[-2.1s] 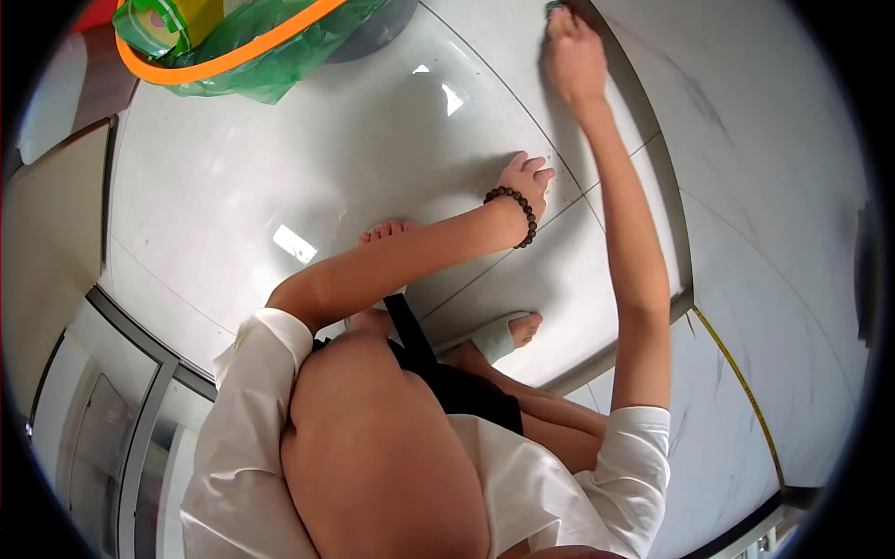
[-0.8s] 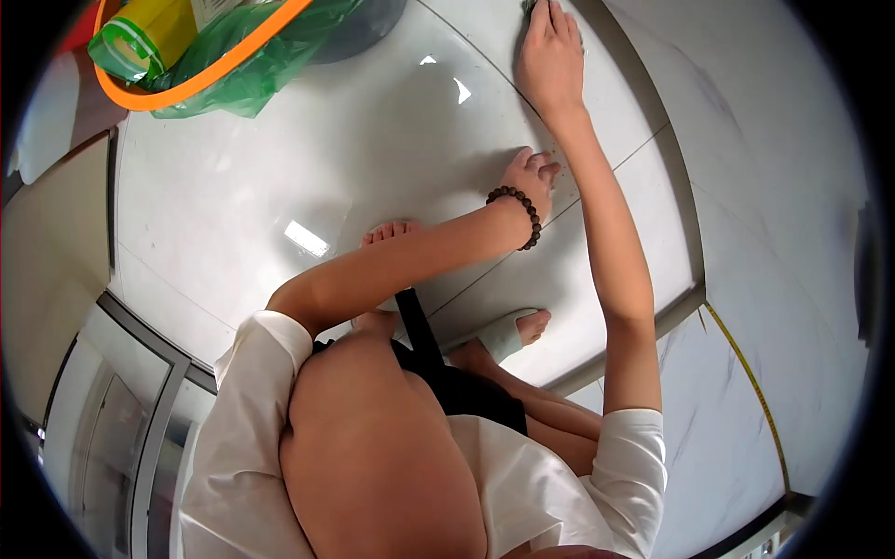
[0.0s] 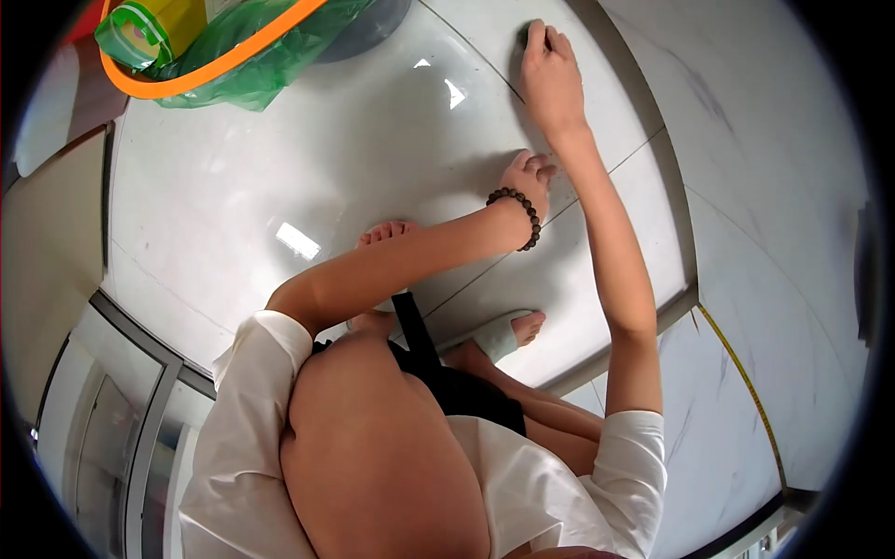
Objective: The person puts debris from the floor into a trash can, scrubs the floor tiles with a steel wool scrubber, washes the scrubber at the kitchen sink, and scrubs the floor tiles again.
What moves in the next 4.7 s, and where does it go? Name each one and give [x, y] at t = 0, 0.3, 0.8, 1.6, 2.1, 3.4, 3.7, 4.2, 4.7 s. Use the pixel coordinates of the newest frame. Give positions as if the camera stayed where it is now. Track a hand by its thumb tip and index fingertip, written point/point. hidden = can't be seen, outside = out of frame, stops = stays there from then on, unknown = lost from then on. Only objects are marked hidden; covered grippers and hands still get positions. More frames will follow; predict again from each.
steel wool scrubber: [533, 34] [541, 26] hidden hidden [469, 31] [598, 134] [674, 208] [656, 224] [659, 233]
right hand: [541, 57]/[538, 29] [548, 50]/[551, 22] [551, 33]/outside [570, 12]/outside [497, 60]/[476, 29] [602, 166]/[601, 135] [663, 209]/[669, 199] [642, 239]/[658, 221] [641, 237]/[661, 229]

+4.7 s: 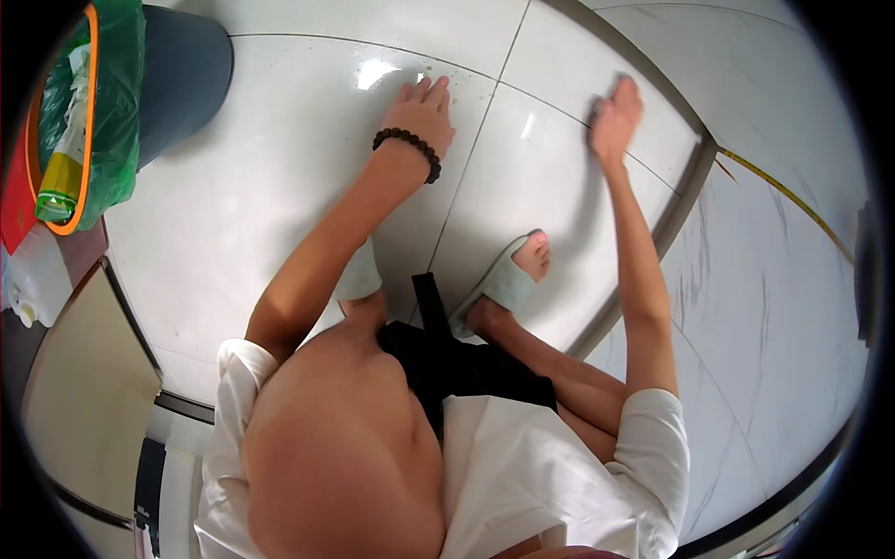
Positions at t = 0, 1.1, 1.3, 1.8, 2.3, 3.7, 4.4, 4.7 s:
steel wool scrubber: [621, 87] [674, 179] [679, 166] [693, 133] [662, 104] [672, 111] [696, 136] [674, 179]
right hand: [604, 102]/[620, 82] [676, 173]/[679, 170] [685, 159]/[686, 155] [696, 128]/[696, 132] [664, 97]/[662, 100] [672, 98]/[674, 114] [692, 129]/[699, 129] [677, 170]/[679, 175]

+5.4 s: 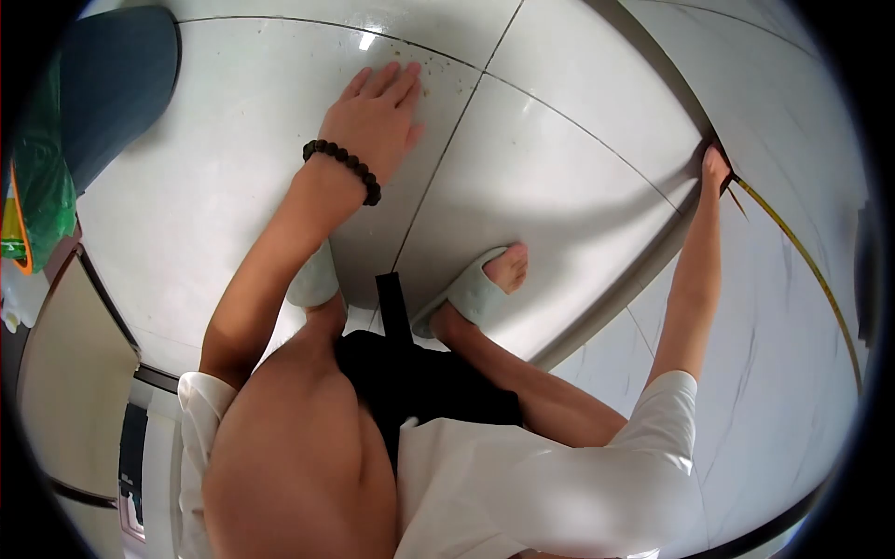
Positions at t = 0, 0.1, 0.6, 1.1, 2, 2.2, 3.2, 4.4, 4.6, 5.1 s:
steel wool scrubber: [710, 148] [712, 144] [654, 83] outside outside outside outside outside outside outside
gray trash can with orange rim and green bag: [67, 123] [67, 123] [67, 123] [67, 123] [67, 123] [68, 131] [111, 313] [127, 353] stops
left hand: [411, 123]/[411, 84] [411, 123]/[411, 83] [417, 125]/[409, 84] [422, 121]/[414, 80] [44, 283]/[88, 274] [16, 257]/[38, 242] [114, 378]/[115, 369] [114, 277]/[110, 259] [128, 224]/[128, 207] [166, 125]/[175, 117]
right hand: [709, 136]/[715, 142] [715, 130]/[723, 131] [651, 73]/[664, 71] outside outside outside outside outside outside outside

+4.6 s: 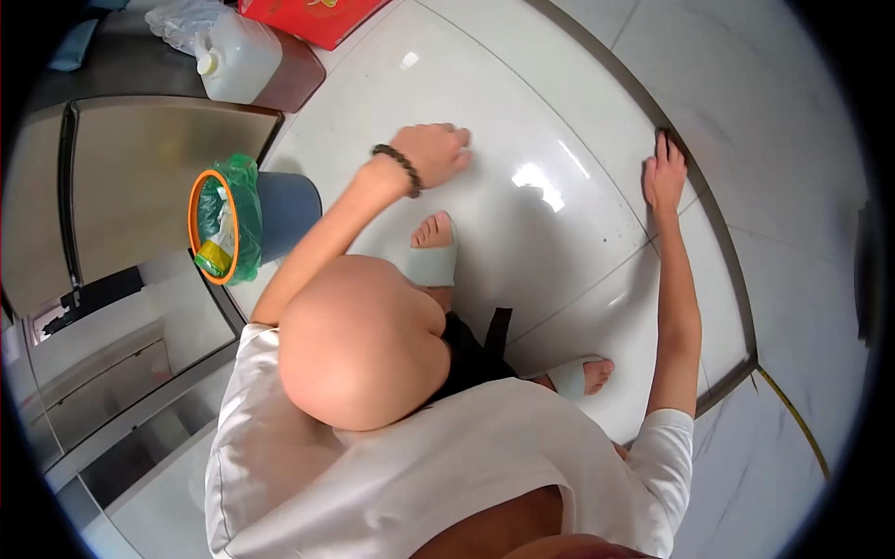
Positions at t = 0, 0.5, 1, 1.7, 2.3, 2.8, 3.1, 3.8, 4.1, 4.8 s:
steel wool scrubber: [664, 138] [664, 135] [540, 108] [537, 98] [537, 88] [621, 86] [666, 147] [628, 93] [640, 107] [509, 58]
left hand: [464, 153]/[457, 144] [509, 134]/[509, 134] [481, 103]/[476, 105] [439, 104]/[429, 105] [433, 118]/[415, 88] [428, 114]/[415, 90] [428, 115]/[413, 89] [424, 110]/[413, 88] [433, 119]/[415, 89] [433, 120]/[415, 89]
right hand: [655, 157]/[663, 132] [659, 147]/[665, 130] [564, 129]/[541, 101] [549, 124]/[536, 95] [547, 112]/[537, 87] [618, 87]/[619, 69] [661, 144]/[668, 125] [622, 86]/[630, 74] [635, 103]/[640, 88] [520, 80]/[510, 55]

